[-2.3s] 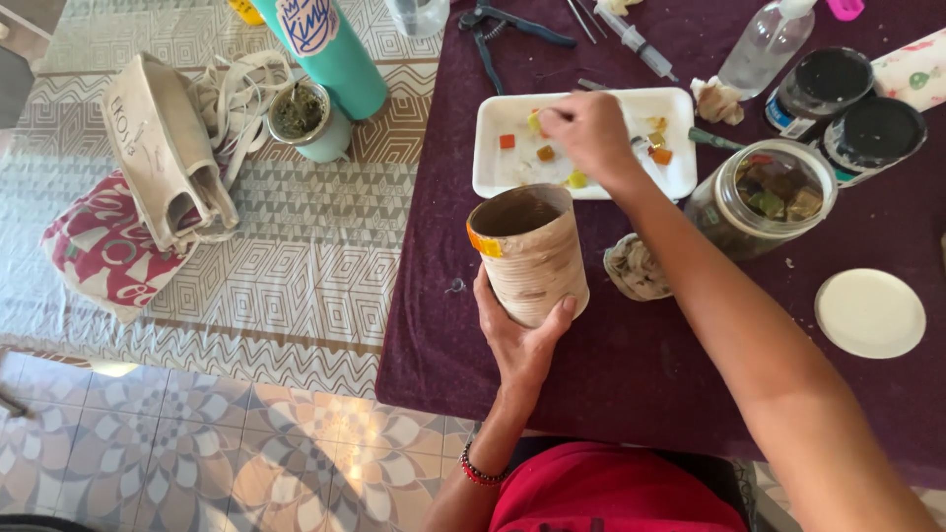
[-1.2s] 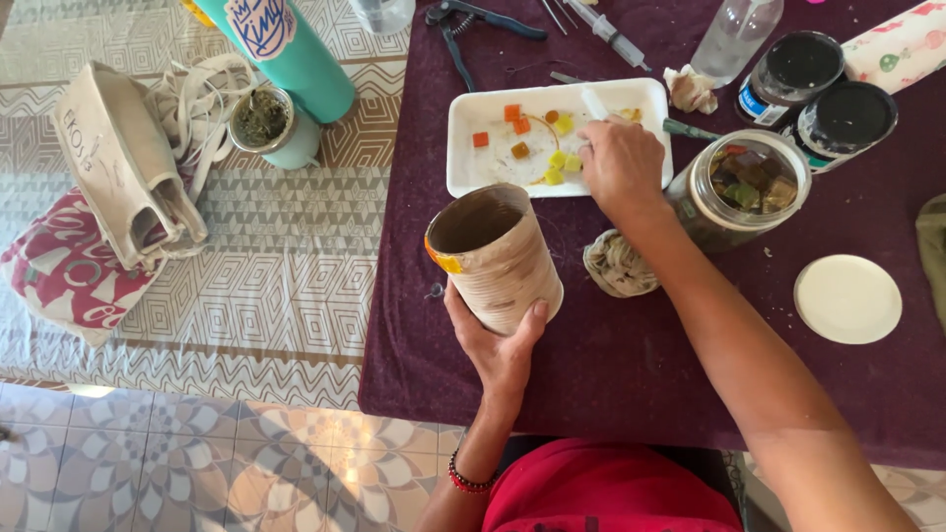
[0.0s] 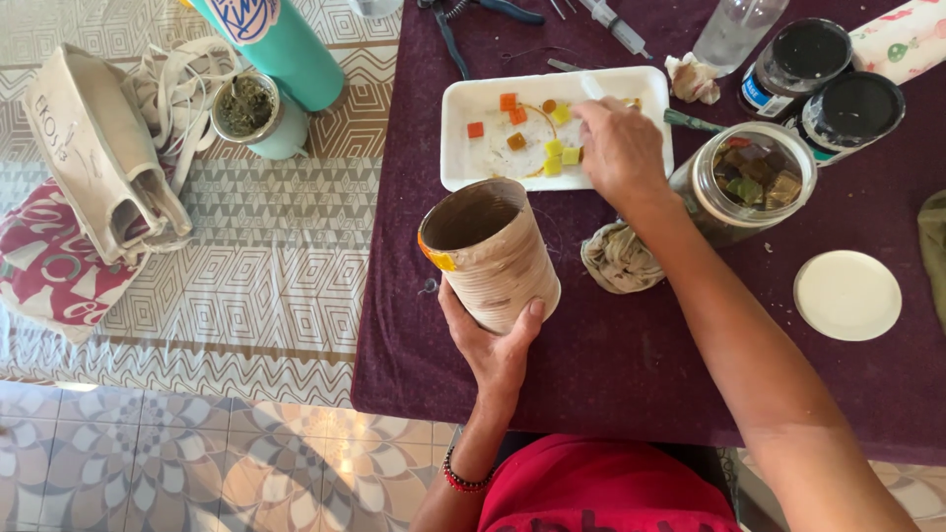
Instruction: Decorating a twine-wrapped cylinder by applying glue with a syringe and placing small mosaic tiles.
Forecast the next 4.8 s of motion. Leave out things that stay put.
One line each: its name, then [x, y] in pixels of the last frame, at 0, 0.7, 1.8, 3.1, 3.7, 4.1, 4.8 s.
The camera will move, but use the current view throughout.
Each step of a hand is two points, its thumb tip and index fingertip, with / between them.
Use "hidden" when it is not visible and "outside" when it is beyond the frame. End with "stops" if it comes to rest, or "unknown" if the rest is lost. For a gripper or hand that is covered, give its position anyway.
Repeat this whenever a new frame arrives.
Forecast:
yellow mosaic tile: [560, 114] hidden [564, 98] [572, 97] [573, 113] [536, 231] [498, 260]
right hand: [587, 135]/[572, 125] [567, 122]/[575, 135] [596, 71]/[562, 87] [589, 86]/[571, 64] [570, 118]/[566, 88] [554, 227]/[562, 224] [516, 257]/[519, 256]

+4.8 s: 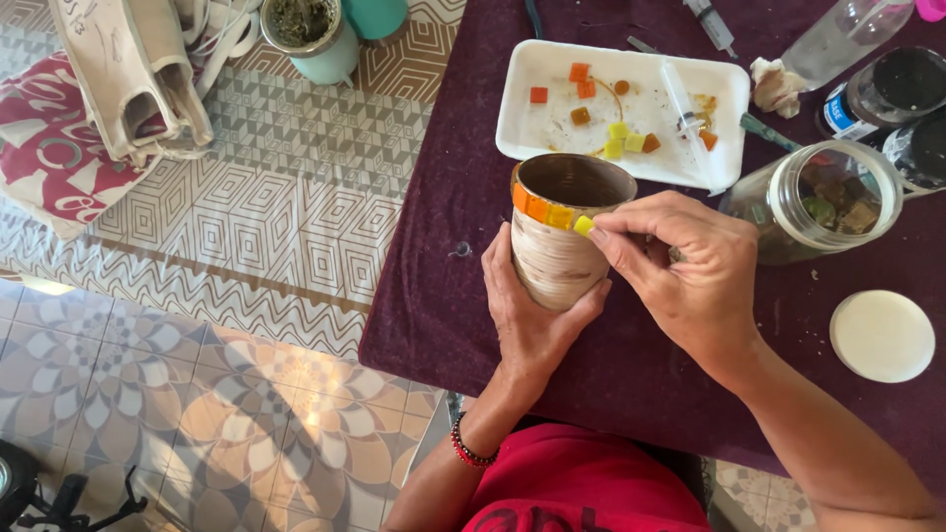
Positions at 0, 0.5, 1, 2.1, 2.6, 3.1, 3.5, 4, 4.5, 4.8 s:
twine-wrapped cylinder: [565, 231] [565, 231] [568, 231] [593, 232] stops
yellow mosaic tile: [584, 225] [584, 220] [586, 222] [622, 223] [619, 223] [612, 227] stops
left hand: [604, 287]/[503, 226] [603, 287]/[504, 225] [606, 287]/[508, 225] [636, 306]/[511, 227] [576, 244]/[524, 148] [594, 255]/[522, 149] [605, 259]/[511, 151] [604, 258]/[507, 152] [606, 263]/[504, 151] [607, 265]/[503, 153]
right hand: [596, 226]/[599, 226] [596, 214]/[601, 205] [602, 214]/[601, 207] [623, 235]/[622, 212] [618, 234]/[623, 194] [608, 238]/[634, 193] [609, 240]/[635, 196] [613, 241]/[651, 199] [615, 236]/[664, 201] [615, 237]/[667, 204]

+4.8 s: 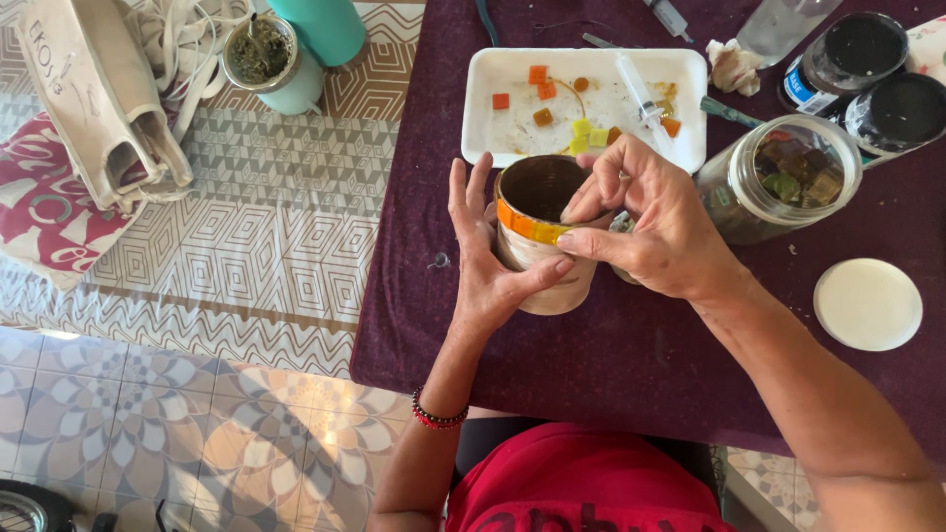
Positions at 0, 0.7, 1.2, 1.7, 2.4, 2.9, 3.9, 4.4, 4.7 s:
yellow mosaic tile: [565, 232] [568, 235] [573, 234] [573, 235] [578, 238] stops
left hand: [567, 265]/[458, 165] [571, 266]/[457, 166] [568, 267]/[457, 167] [571, 271]/[459, 167] [574, 275]/[462, 168] stops
right hand: [567, 238]/[611, 201] [564, 243]/[614, 209] [564, 255]/[579, 201] [564, 255]/[570, 209] [565, 258]/[560, 211] [572, 266]/[564, 198] [563, 258]/[565, 196] [563, 259]/[563, 202] [563, 261]/[564, 190]

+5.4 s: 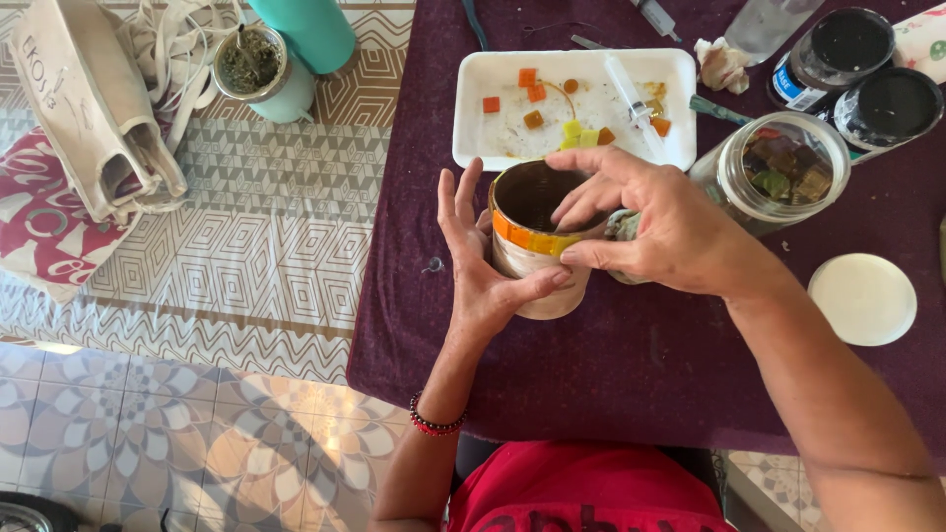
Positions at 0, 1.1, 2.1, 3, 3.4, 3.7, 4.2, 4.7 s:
yellow mosaic tile: [568, 244] [568, 245] [570, 250] [536, 229] [536, 218] [540, 224] stops
left hand: [564, 276]/[446, 175] [568, 281]/[448, 175] [568, 285]/[447, 176] [535, 260]/[445, 174] [532, 255]/[445, 177] [542, 264]/[444, 177] stops
right hand: [566, 263]/[553, 176] [567, 261]/[549, 166] [564, 264]/[551, 167] [578, 272]/[574, 133] [546, 242]/[542, 192] [539, 236]/[532, 202] [538, 233]/[539, 208] [539, 235]/[537, 210]

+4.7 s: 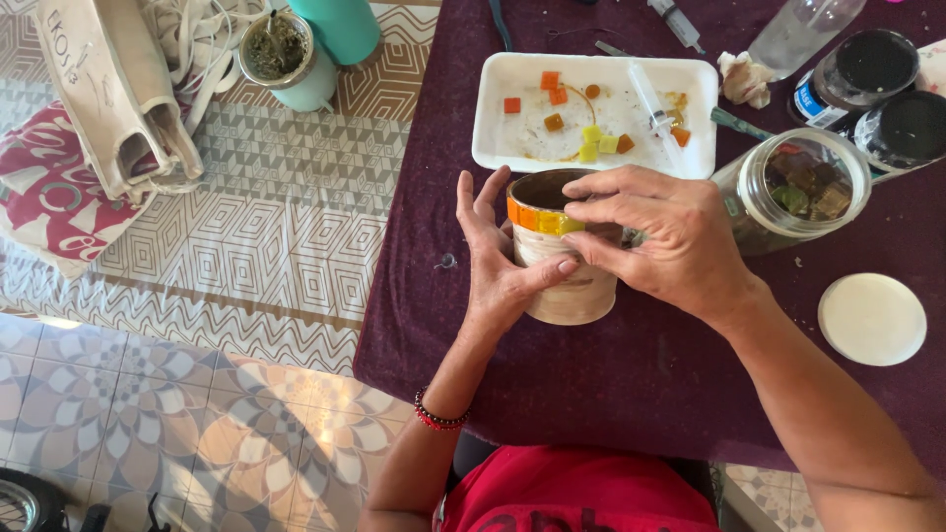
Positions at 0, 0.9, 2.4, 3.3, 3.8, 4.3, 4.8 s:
twine-wrapped cylinder: [563, 245] [564, 246] [556, 237] [531, 222] [543, 220] [530, 214] [529, 217]
yellow mosaic tile: [572, 223] [571, 222] [508, 203] [484, 207] [501, 202] [488, 197] [491, 199]
dark red mosaic tile: hidden hidden hidden [709, 120] [709, 120] [709, 120] [649, 149]
small white glue syringe: [653, 105] [653, 105] [653, 105] [585, 111] [555, 122] stops
left hand: [569, 263]/[467, 174] [568, 262]/[466, 174] [570, 277]/[482, 187] [552, 265]/[439, 188] [563, 261]/[463, 179] [555, 248]/[449, 186] [560, 260]/[447, 190]
right hand: [566, 236]/[566, 211] [569, 235]/[570, 206] [586, 314]/[606, 161] [598, 165]/[598, 162] [663, 110]/[661, 115] [664, 113]/[663, 78] [632, 159]/[639, 124]

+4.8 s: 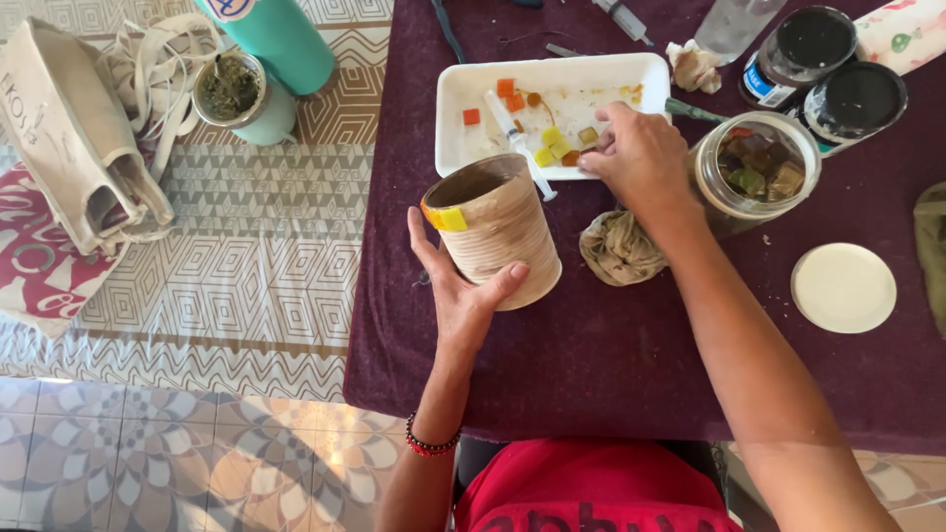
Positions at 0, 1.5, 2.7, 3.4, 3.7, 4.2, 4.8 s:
twine-wrapped cylinder: [492, 232] [501, 243] [504, 242] stops
yellow mosaic tile: [452, 219] [483, 224] [484, 223] [486, 224] stops
dark red mosaic tile: [587, 163] [348, 288] [381, 282] [461, 242] [472, 236] [482, 231] [483, 232]
left hand: [526, 272]/[410, 213] [534, 280]/[415, 215] [537, 279]/[419, 215] [543, 279]/[419, 212] [553, 282]/[419, 210] stops
right hand: [590, 161]/[593, 126] [496, 226]/[495, 215] [501, 222]/[509, 218] [539, 256]/[543, 229] [542, 298]/[523, 252] [537, 291]/[514, 244] [538, 286]/[512, 240]

